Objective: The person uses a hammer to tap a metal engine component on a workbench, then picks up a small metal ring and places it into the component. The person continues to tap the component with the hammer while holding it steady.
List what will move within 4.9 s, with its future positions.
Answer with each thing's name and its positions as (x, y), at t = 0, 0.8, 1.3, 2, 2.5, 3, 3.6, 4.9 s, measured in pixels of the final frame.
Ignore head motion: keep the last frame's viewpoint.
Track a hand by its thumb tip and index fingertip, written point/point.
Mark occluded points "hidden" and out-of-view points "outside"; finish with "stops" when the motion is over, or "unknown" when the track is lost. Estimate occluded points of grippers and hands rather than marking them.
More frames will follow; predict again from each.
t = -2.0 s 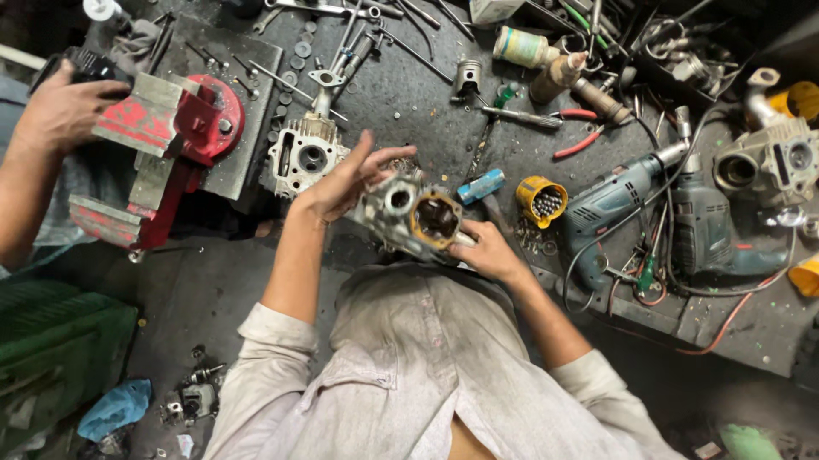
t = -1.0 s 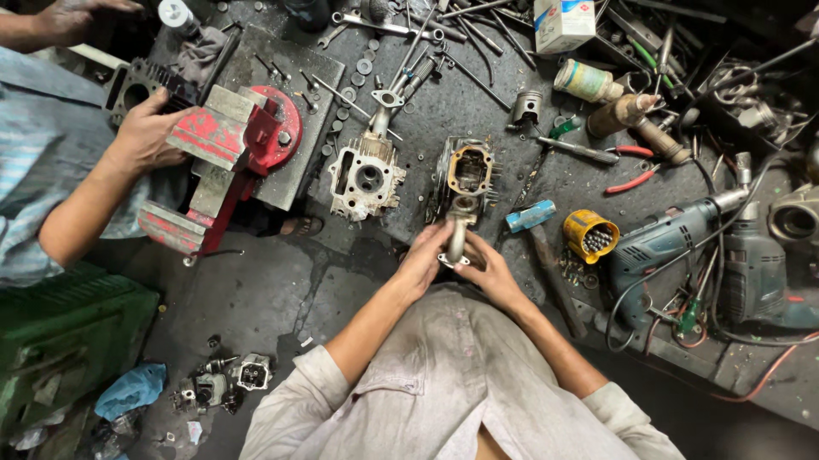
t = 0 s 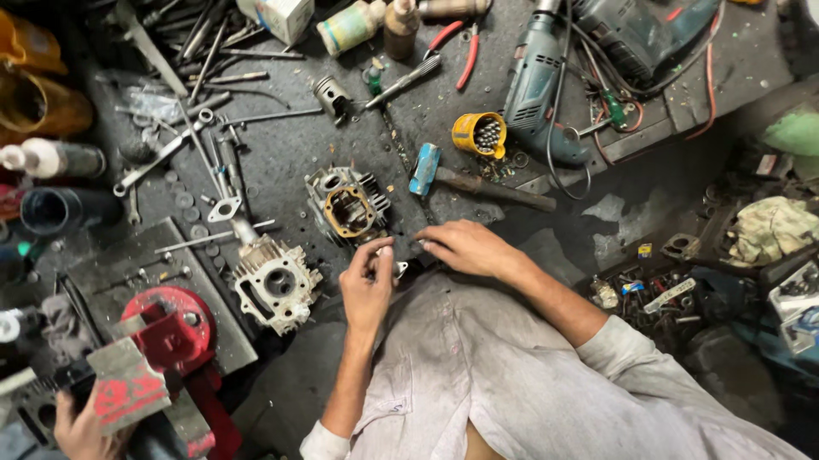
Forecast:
dark gray electric drill: (621, 32) (621, 32) (625, 20) (630, 42) (634, 38) (660, 41) (651, 40) (651, 55)
yellow cup of metal punches: (480, 133) (480, 133) (480, 133) (480, 133) (478, 135) (479, 103) (490, 37) (490, 37)
left hand: (389, 252)/(389, 241) (477, 187)/(466, 158) (566, 133)/(545, 107) (538, 147)/(523, 134) (511, 146)/(470, 112) (507, 110)/(478, 72) (518, 72)/(495, 40) (537, 158)/(519, 138)
right hand: (426, 249)/(417, 239) (486, 211)/(476, 202) (637, 63)/(643, 35) (628, 44)/outside (660, 17)/outside outside outside outside

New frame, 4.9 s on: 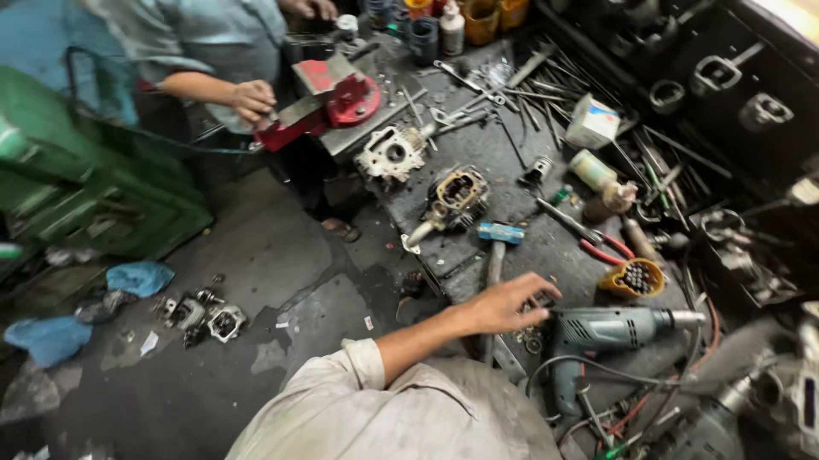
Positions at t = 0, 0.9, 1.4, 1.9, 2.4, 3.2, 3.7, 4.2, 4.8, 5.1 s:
small hammer-like metal tool with flat round head: hidden (482, 332) (465, 252) (451, 243) (439, 235) (478, 258) (510, 224) (482, 195) (543, 197) (492, 201)
left hand: (545, 315)/(557, 292) (478, 331)/(487, 308) (413, 264)/(415, 255) (375, 209)/(383, 208) (378, 195)/(384, 194) (426, 223)/(421, 206) (443, 214)/(430, 170) (445, 212)/(433, 167) (445, 210)/(438, 162) (445, 210)/(439, 161)
right hand: (768, 354)/(776, 359) (494, 333)/(488, 316) (474, 244)/(460, 252) (427, 229)/(426, 228) (435, 230)/(434, 232) (474, 257)/(475, 252) (492, 203)/(495, 197) (489, 200)/(495, 204) (514, 204)/(519, 202) (493, 214)/(497, 213)

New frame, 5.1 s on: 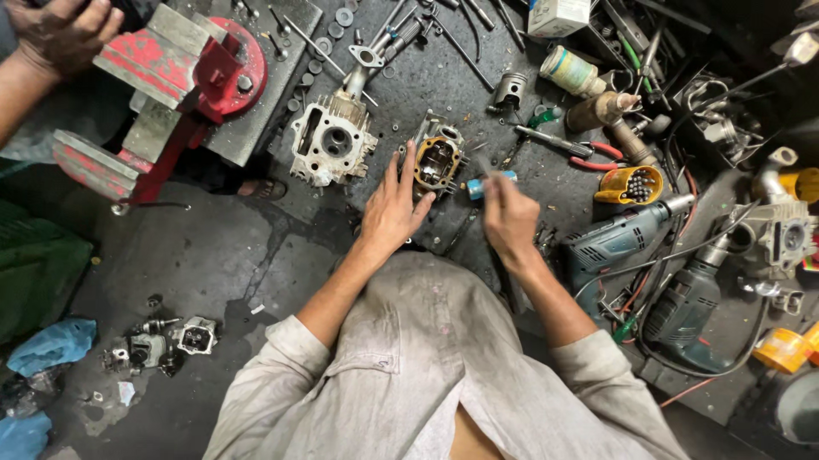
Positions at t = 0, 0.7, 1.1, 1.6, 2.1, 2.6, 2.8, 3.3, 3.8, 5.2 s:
cylinder head with orange gasket and intake pipe: (434, 157) (434, 157) (435, 158) (435, 158) (434, 158) (436, 156) (436, 156) (435, 158) (431, 165) (418, 160)
small hammer-like metal tool with flat round head: (485, 167) (516, 213) (555, 248) (520, 235) (496, 201) (464, 188) (500, 206) (511, 227) (503, 202) (466, 168)
left hand: (433, 195)/(406, 141) (433, 197)/(407, 143) (433, 197)/(406, 143) (432, 197)/(407, 142) (433, 198)/(406, 143) (433, 197)/(408, 141) (433, 196)/(407, 142) (432, 197)/(406, 142) (421, 202)/(439, 129) (439, 189)/(404, 124)
right hand: (493, 185)/(495, 180) (506, 205)/(503, 200) (517, 221)/(512, 210) (504, 222)/(499, 212) (491, 212)/(488, 208) (476, 204)/(476, 204) (503, 216)/(501, 210) (508, 222)/(503, 218) (503, 224)/(498, 217) (476, 185)/(477, 189)

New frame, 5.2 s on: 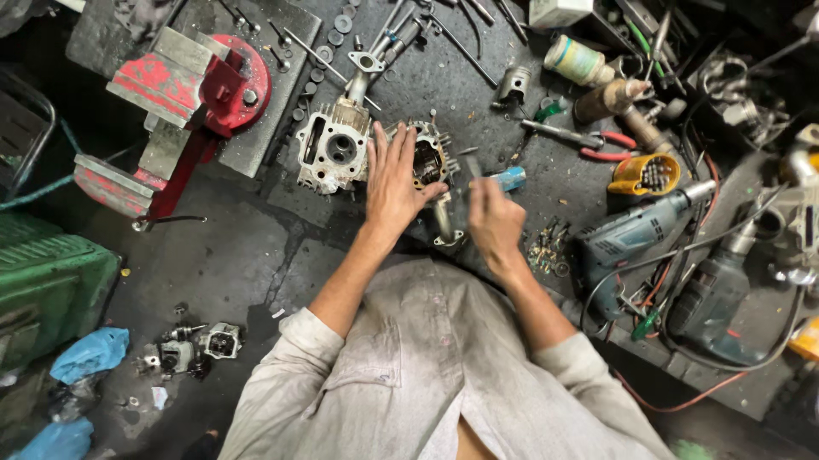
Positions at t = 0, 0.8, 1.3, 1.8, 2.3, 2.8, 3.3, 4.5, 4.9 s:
small hammer-like metal tool with flat round head: (472, 167) (473, 180) (505, 194) (542, 246) (504, 206) (457, 190) (482, 180) (505, 203) (515, 216)
left hand: (445, 190)/(407, 127) (445, 190)/(406, 126) (444, 195)/(406, 126) (421, 208)/(408, 125) stops
right hand: (482, 184)/(484, 187) (480, 199)/(481, 198) (508, 209)/(503, 202) (528, 244)/(515, 225) (484, 217)/(484, 211) (471, 207)/(473, 202) (492, 208)/(491, 203) (511, 218)/(507, 208) (522, 219)/(516, 208)

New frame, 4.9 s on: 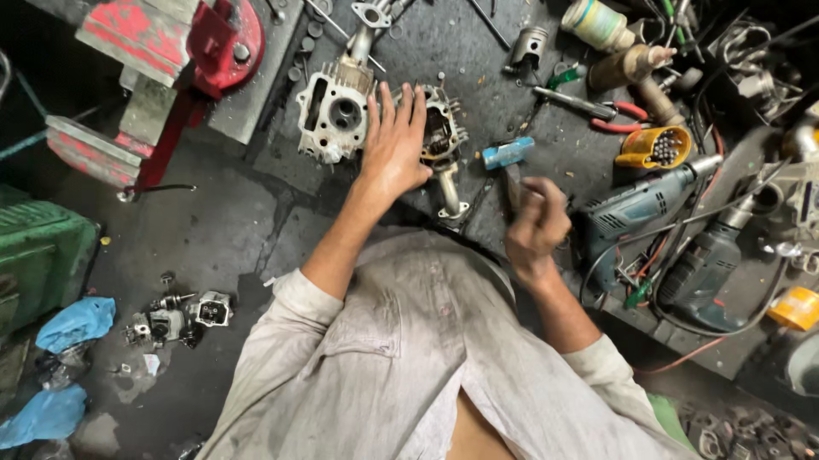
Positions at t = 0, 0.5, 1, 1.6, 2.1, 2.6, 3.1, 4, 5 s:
cylinder head with orange gasket and intake pipe: (431, 128) (432, 127) (431, 127) (432, 127) (432, 127) (432, 125) (432, 128) (424, 159) (416, 145)
small hammer-like metal tool with flat round head: (526, 189) (535, 195) (474, 167) (530, 167) (471, 158) (479, 159) (481, 171) (498, 179) (524, 193)
left hand: (427, 174)/(417, 88) (426, 174)/(415, 88) (426, 175)/(415, 88) (426, 171)/(415, 87) (424, 170)/(415, 88) (424, 168)/(416, 85) (423, 168)/(415, 87) (413, 165)/(470, 111) (402, 204)/(377, 161)
right hand: (533, 193)/(527, 181) (506, 195)/(503, 186) (489, 189)/(490, 180) (520, 179)/(515, 171) (486, 184)/(487, 182) (491, 184)/(491, 186) (494, 190)/(485, 190) stops

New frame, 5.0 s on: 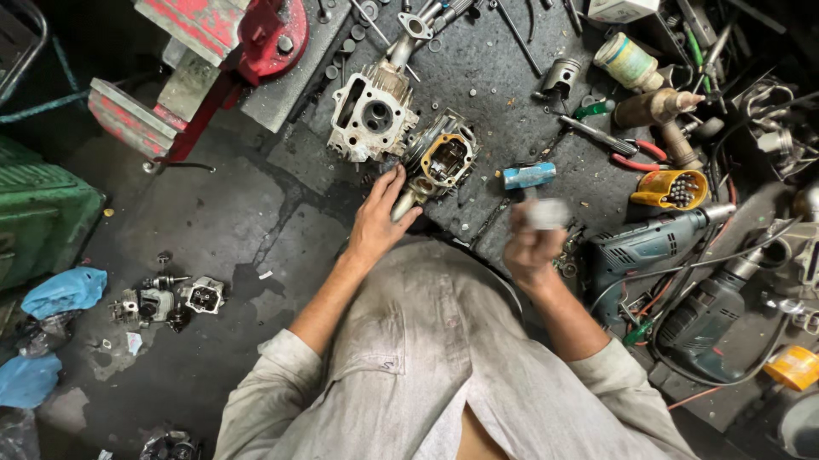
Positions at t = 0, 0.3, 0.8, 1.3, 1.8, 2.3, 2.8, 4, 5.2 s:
small hammer-like metal tool with flat round head: (545, 215) (525, 194) (489, 215) (470, 205) (524, 202) (464, 205) (496, 203) (448, 205) (481, 171)
left hand: (420, 212)/(402, 166) (405, 211)/(380, 174) (413, 199)/(382, 180) (414, 198)/(390, 191) (414, 196)/(390, 187) (414, 197)/(388, 187) (413, 197)/(386, 184) (414, 195)/(380, 178) (415, 192)/(385, 183)
right hand: (518, 214)/(511, 208) (519, 210)/(511, 205) (485, 221)/(484, 213) (479, 222)/(481, 219) (511, 218)/(501, 216) (484, 222)/(484, 218) (493, 219)/(490, 217) (462, 222)/(466, 222) (480, 196)/(478, 194)

